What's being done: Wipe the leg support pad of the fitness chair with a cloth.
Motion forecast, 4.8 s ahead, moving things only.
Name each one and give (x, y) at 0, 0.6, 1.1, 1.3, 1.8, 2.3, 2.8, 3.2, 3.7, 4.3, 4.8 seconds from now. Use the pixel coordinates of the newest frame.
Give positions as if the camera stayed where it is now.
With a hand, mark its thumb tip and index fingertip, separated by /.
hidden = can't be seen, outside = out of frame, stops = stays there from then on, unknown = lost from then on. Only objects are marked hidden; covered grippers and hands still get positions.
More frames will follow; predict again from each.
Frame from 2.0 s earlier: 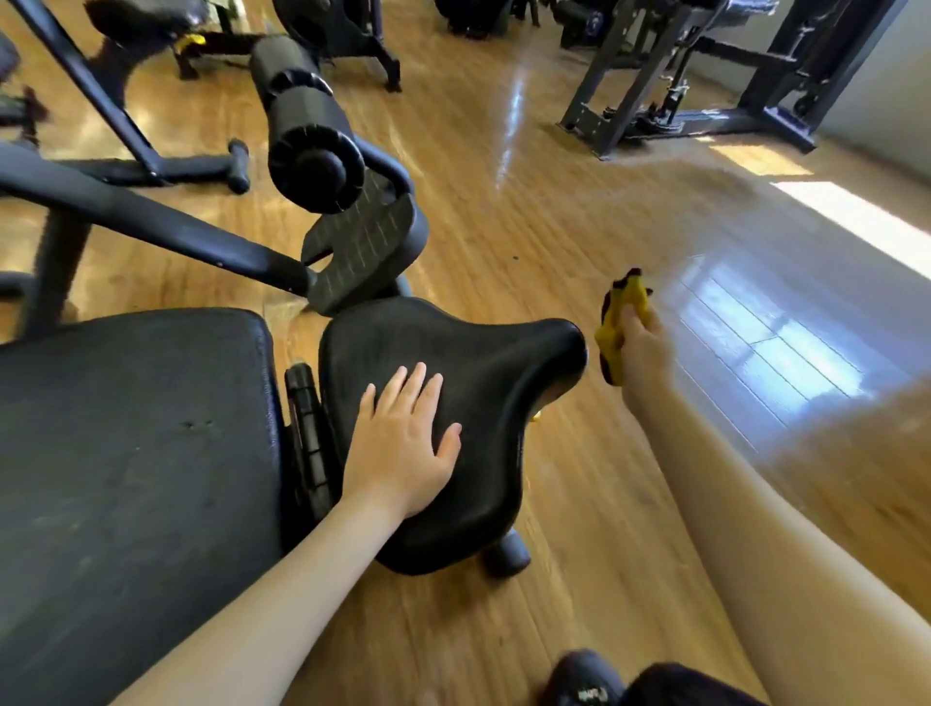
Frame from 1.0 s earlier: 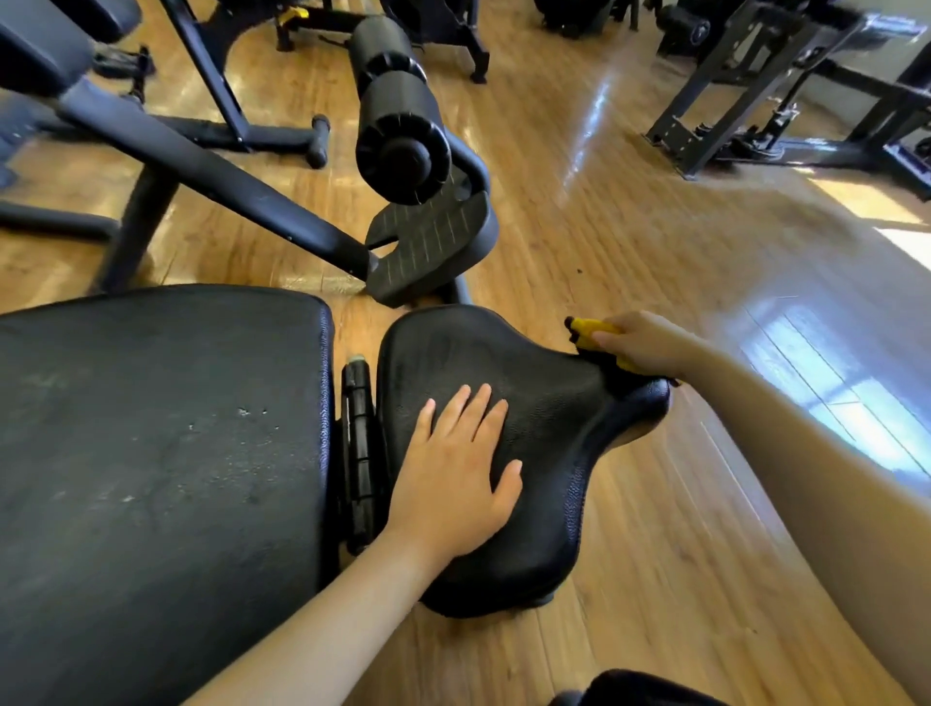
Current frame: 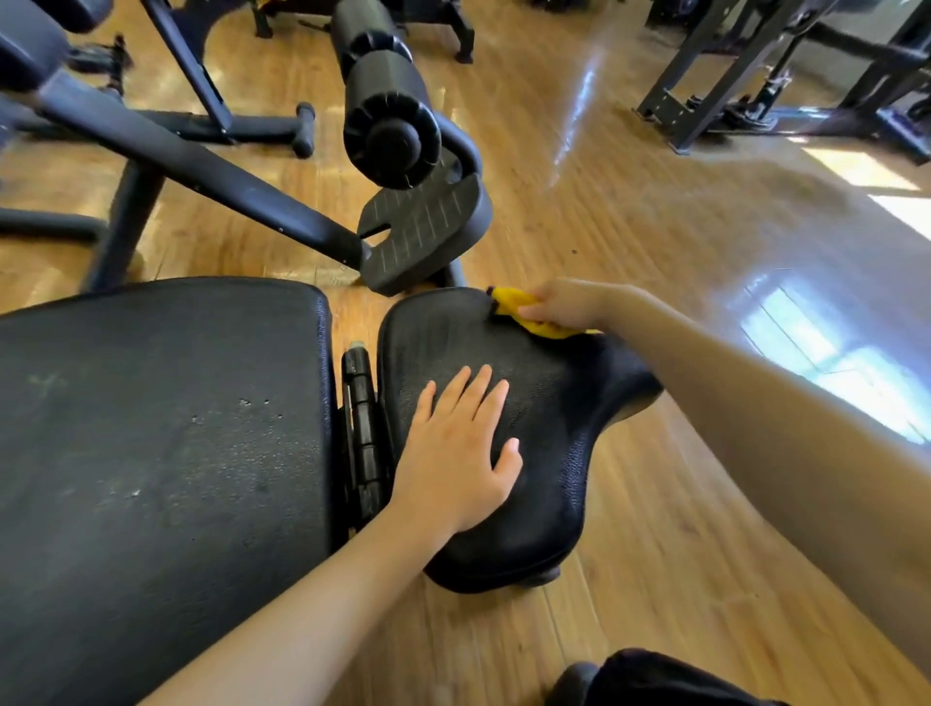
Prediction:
yellow cloth with black trim: (529, 314) (523, 306) (513, 301) (563, 316) (656, 323) (600, 317) (458, 278) (447, 280) (473, 312) (442, 386) (216, 403)
left hand: (517, 436)/(505, 373) (518, 434)/(506, 376) (516, 433)/(505, 374) (516, 435)/(506, 376) (513, 436)/(502, 388) (516, 434)/(505, 376) (442, 373)/(397, 321) (437, 380)/(374, 334) (441, 379)/(377, 335) (295, 466)/(227, 392) (151, 520)/(68, 459)
right hand: (516, 314)/(530, 330) (511, 304)/(517, 329) (507, 300)/(516, 313) (553, 322)/(569, 337) (644, 323)/(633, 336) (590, 307)/(599, 331) (449, 268)/(455, 292) (434, 275)/(446, 278) (467, 307)/(467, 295) (405, 402)/(401, 367) (174, 425)/(182, 386)

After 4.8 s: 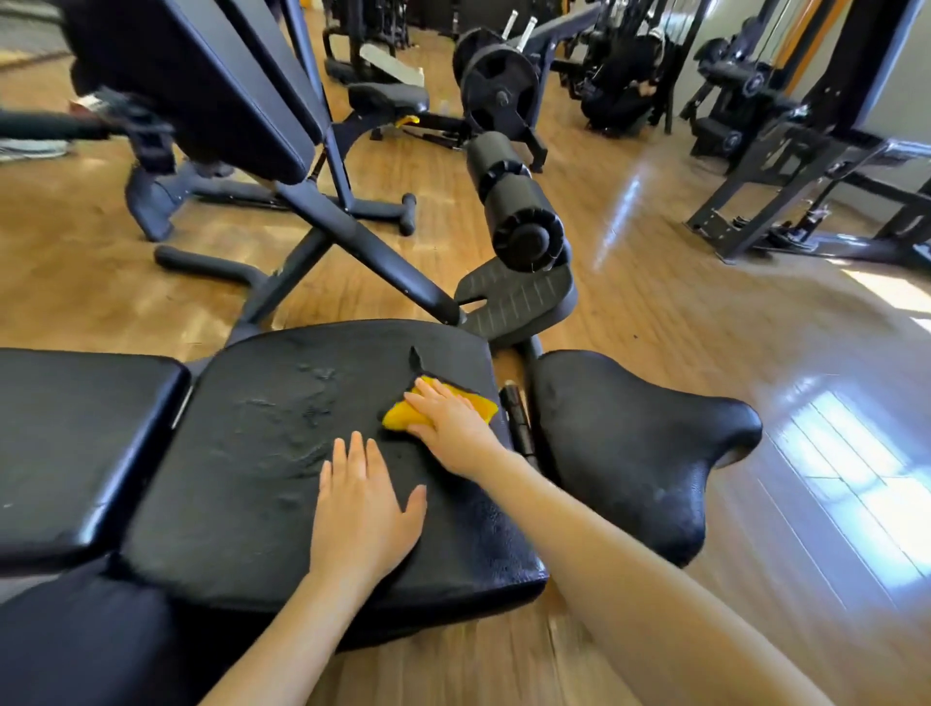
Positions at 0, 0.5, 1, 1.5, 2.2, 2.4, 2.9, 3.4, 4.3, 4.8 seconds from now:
yellow cloth with black trim: (433, 406) (500, 479) (473, 348) (515, 520) (544, 397) (562, 460) (670, 477) (638, 468) (615, 469) (343, 192)
left hand: (421, 471)/(364, 425) (421, 474)/(367, 426) (420, 472)/(366, 420) (420, 475)/(369, 428) (419, 473)/(369, 423) (418, 474)/(369, 425) (419, 473)/(372, 428) (418, 473)/(372, 425) (413, 492)/(377, 444) outside
right hand: (411, 416)/(408, 392) (493, 490)/(483, 457) (471, 354)/(470, 340) (527, 540)/(499, 505) (524, 404)/(527, 412) (542, 481)/(536, 457) (672, 478)/(655, 468) (620, 463)/(622, 458) (604, 468)/(594, 462) (345, 210)/(299, 196)

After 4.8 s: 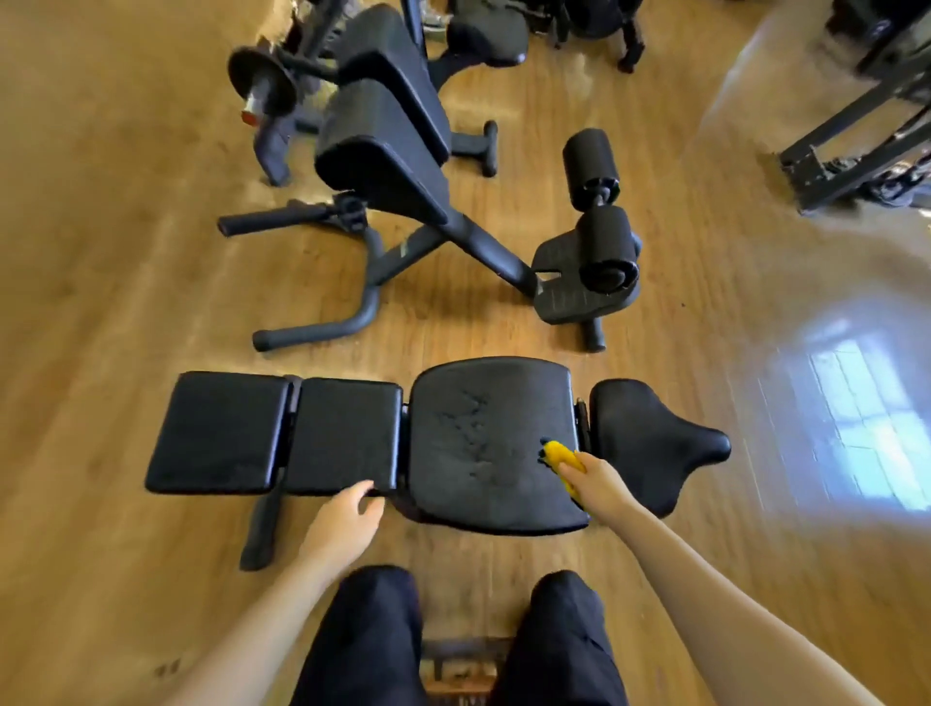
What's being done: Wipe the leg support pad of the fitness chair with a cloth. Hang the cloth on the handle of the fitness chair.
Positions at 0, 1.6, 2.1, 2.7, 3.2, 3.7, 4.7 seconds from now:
yellow cloth with black trim: (561, 464) (67, 372) (92, 244) (122, 73) (155, 66) (182, 47) (204, 97)
left hand: (378, 498)/(370, 481) outside outside (105, 29)/(120, 55) (159, 12)/(183, 41) (178, 28)/(210, 51) (215, 60)/(236, 87)
right hand: (559, 463)/(552, 473) (43, 353)/(75, 357) (82, 227)/(99, 245) (115, 62)/(137, 70) (170, 56)/(200, 110) (177, 39)/(204, 57) (207, 91)/(237, 133)

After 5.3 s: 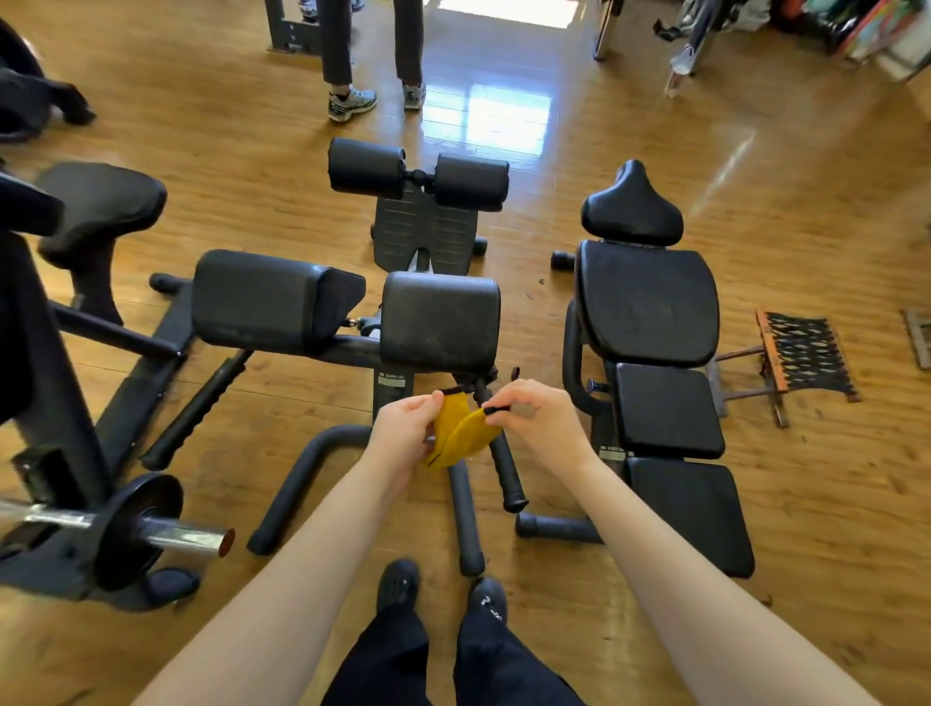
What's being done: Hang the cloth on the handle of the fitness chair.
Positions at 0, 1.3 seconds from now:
yellow cloth with black trim: (461, 429) (504, 468)
left hand: (442, 392)/(445, 395) (471, 444)/(474, 450)
right hand: (485, 413)/(480, 402) (517, 439)/(519, 428)

